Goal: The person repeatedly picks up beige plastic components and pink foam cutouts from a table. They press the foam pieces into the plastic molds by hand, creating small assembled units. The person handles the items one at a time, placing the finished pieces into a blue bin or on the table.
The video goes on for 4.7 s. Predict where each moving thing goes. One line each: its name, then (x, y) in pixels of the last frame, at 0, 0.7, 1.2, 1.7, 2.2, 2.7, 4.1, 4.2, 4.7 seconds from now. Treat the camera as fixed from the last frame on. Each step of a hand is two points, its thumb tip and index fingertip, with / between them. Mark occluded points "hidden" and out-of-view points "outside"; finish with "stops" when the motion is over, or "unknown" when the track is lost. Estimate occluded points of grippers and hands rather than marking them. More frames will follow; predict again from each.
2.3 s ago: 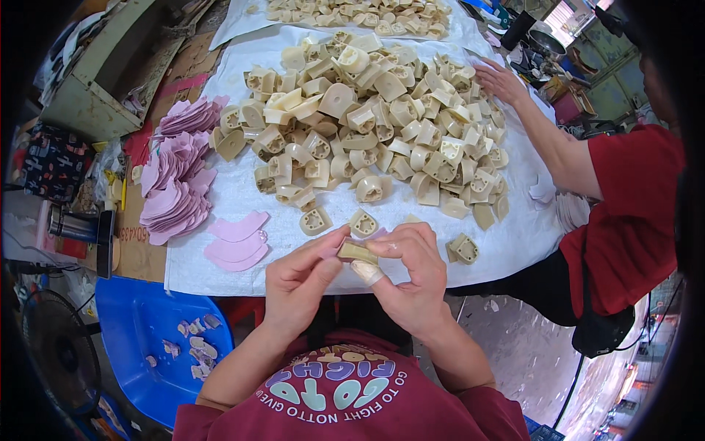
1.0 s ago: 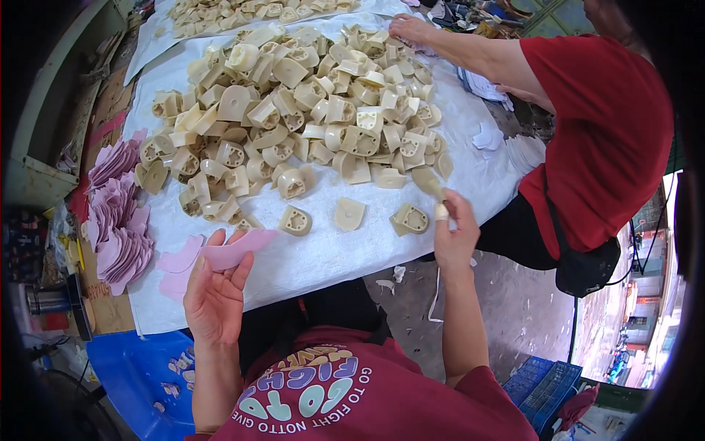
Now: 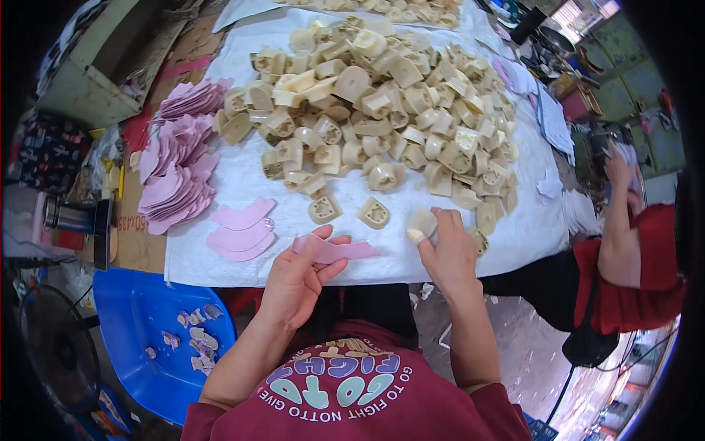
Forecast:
beige plastic heel block: (422, 223) (348, 278) (355, 276) (363, 256) (366, 264) (357, 267) (356, 279) (359, 272) (355, 257)
curved pink cutout: (334, 250) (341, 248) (339, 247) (350, 246) (350, 262) (343, 270) (374, 270) (373, 266) (357, 260)
left hand: (307, 234)/(331, 231) (317, 248)/(340, 229) (324, 252)/(351, 230) (332, 247)/(349, 238) (347, 258)/(353, 222) (338, 252)/(350, 234) (343, 294)/(346, 287) (345, 288)/(349, 280) (345, 268)/(349, 258)
right hand: (431, 237)/(436, 211) (367, 282)/(365, 263) (370, 281)/(373, 265) (378, 270)/(379, 250) (386, 270)/(376, 250) (362, 273)/(361, 252) (395, 281)/(379, 264) (390, 279)/(376, 260) (369, 271)/(370, 246)

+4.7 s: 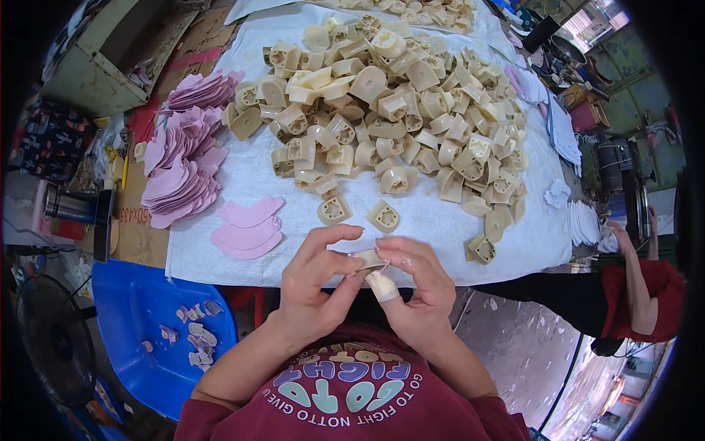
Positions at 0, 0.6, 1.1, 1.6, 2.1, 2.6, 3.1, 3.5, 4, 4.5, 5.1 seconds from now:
beige plastic heel block: (369, 262) (367, 270) (361, 274) (354, 260) (358, 264) (366, 270) (365, 274) (363, 278) (369, 276) (370, 261) (363, 244)
curved pink cutout: (369, 265) (375, 265) (358, 278) (355, 244) (359, 275) (354, 264) (365, 274) (367, 273) (369, 279) (370, 251) (363, 231)
left hand: (356, 273)/(361, 262) (368, 268)/(362, 254) (360, 276)/(360, 264) (328, 242)/(353, 215) (349, 239)/(345, 206) (353, 286)/(343, 208) (365, 305)/(341, 208) (347, 291)/(373, 241) (354, 290)/(362, 259) (375, 276)/(358, 248) (375, 255)/(349, 234)
right hand: (380, 276)/(384, 252) (389, 270)/(380, 251) (380, 273)/(383, 264) (370, 282)/(376, 246) (359, 263)/(350, 234) (368, 289)/(359, 246) (389, 257)/(365, 238) (387, 264)/(375, 256) (383, 265)/(372, 255) (392, 241)/(375, 240) (383, 240)/(370, 218)

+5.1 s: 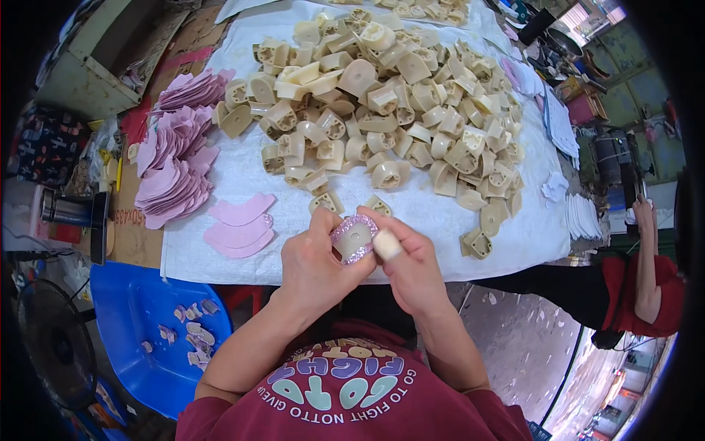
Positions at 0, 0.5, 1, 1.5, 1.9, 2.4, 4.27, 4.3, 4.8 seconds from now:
beige plastic heel block: (355, 239) (350, 229) (367, 254) (371, 253) (354, 256) hidden (152, 292) stops
beige plastic heel block: (378, 207) (378, 207) (378, 207) (378, 207) (378, 207) (378, 207) (344, 266) (345, 267) (352, 255)
curved pink cutout: (354, 226) (352, 216) (366, 240) (368, 247) (352, 250) hidden (152, 292) stops
curved pink cutout: (241, 212) (241, 212) (241, 212) (241, 212) (241, 212) (229, 214) (319, 233) (320, 232) (323, 243)
left hand: (367, 250)/(340, 229) (343, 238)/(331, 190) (361, 258)/(365, 228) (362, 264)/(357, 244) (348, 267)/(341, 251) (199, 299)/(181, 275) (304, 232)/(333, 214) (306, 234)/(336, 215) (319, 249)/(335, 228)
right hand: (375, 234)/(361, 212) (370, 247)/(358, 240) (384, 240)/(373, 272) (385, 239)/(381, 236) (369, 253)/(365, 251) (259, 221)/(254, 210) (356, 272)/(356, 250) (357, 273)/(357, 251) (371, 269)/(373, 248)

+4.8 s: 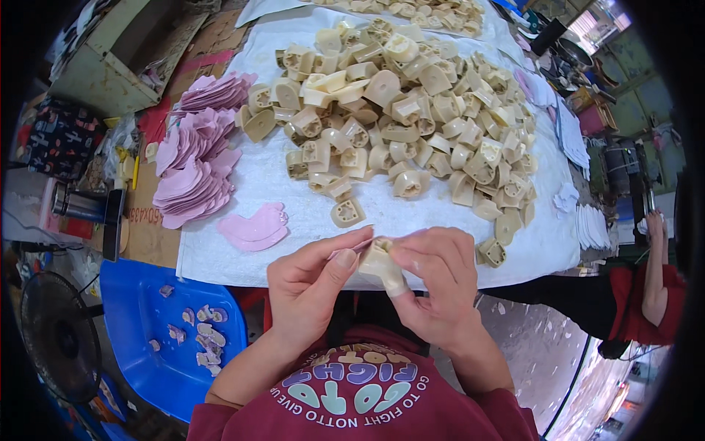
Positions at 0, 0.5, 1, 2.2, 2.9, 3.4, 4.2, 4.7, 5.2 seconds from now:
beige plastic heel block: (378, 260) (380, 265) (377, 287) (356, 276) (379, 264) (378, 265) (375, 280) (368, 273) (374, 250)
curved pink cutout: (355, 248) (375, 262) (368, 289) (391, 267) (369, 264) (374, 261) (392, 275) (369, 267) (372, 248)
left hand: (348, 253)/(362, 234) (350, 258)/(366, 256) (363, 285)/(381, 246) (351, 296)/(347, 281) (368, 280)/(374, 273) (372, 276)/(375, 270) (375, 273)/(371, 264) (367, 268)/(362, 261) (350, 246)/(371, 231)
right hand: (395, 274)/(400, 254) (396, 277)/(396, 260) (399, 293)/(392, 276) (389, 306)/(404, 247) (396, 281)/(391, 255) (389, 296)/(387, 267) (396, 281)/(389, 266) (386, 271)/(385, 264) (393, 268)/(392, 253)

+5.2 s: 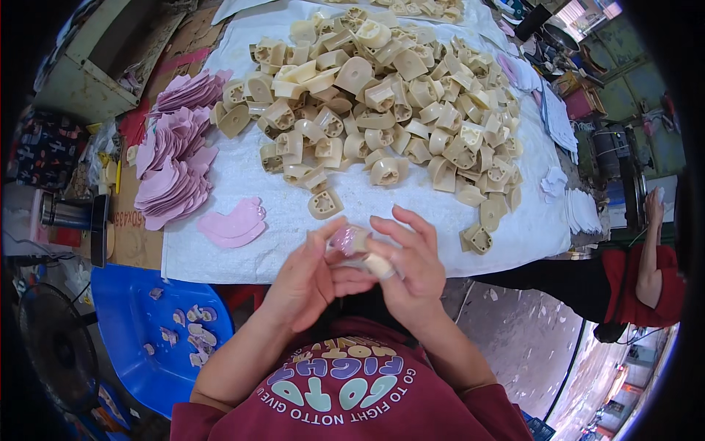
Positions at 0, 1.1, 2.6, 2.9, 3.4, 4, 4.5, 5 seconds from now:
beige plastic heel block: (351, 240) (334, 252) (361, 270) (352, 277) (353, 261) (351, 235) (352, 232) (359, 236)
curved pink cutout: (343, 239) (344, 250) (358, 276) (355, 284) (353, 251) (349, 221) (347, 220) (356, 224)
left hand: (325, 238)/(348, 222) (329, 227)/(329, 194) (343, 281)/(373, 224) (331, 284)/(358, 245) (342, 275)/(349, 239) (358, 244)/(342, 219) (355, 247)/(344, 215) (351, 252)/(354, 209)
right hand: (371, 259)/(369, 243) (343, 270)/(335, 228) (373, 245)/(359, 231) (365, 256)/(354, 252) (375, 245)/(360, 236) (379, 217)/(356, 210) (367, 230)/(357, 206) (370, 239)/(357, 249)

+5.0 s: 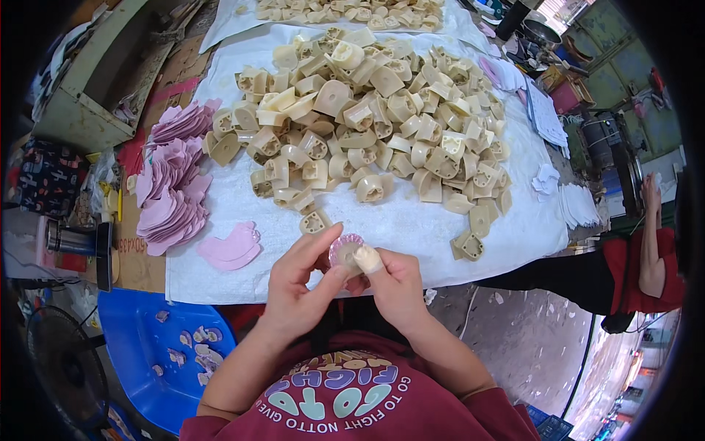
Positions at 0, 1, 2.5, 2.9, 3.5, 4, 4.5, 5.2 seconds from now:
beige plastic heel block: (348, 254) (344, 265) (314, 266) (210, 337) stops
curved pink cutout: (345, 243) (340, 258) (310, 260) (210, 337) stops
curved pink cutout: (229, 247) (229, 247) (229, 247) (218, 252) (234, 220) (271, 261) (293, 276) (294, 276)
left hand: (339, 270)/(339, 229) (326, 276)/(332, 261) (290, 276)/(294, 267) (191, 330)/(179, 324) (247, 289)/(235, 270) (260, 256)/(279, 235) (290, 274)/(305, 252) (274, 267)/(301, 257)
right hand: (358, 256)/(347, 266) (352, 268)/(344, 268) (316, 268)/(313, 268) (244, 254)/(237, 242) (263, 232)/(266, 227) (303, 276)/(303, 265) (334, 258)/(334, 249) (345, 266)/(342, 268)

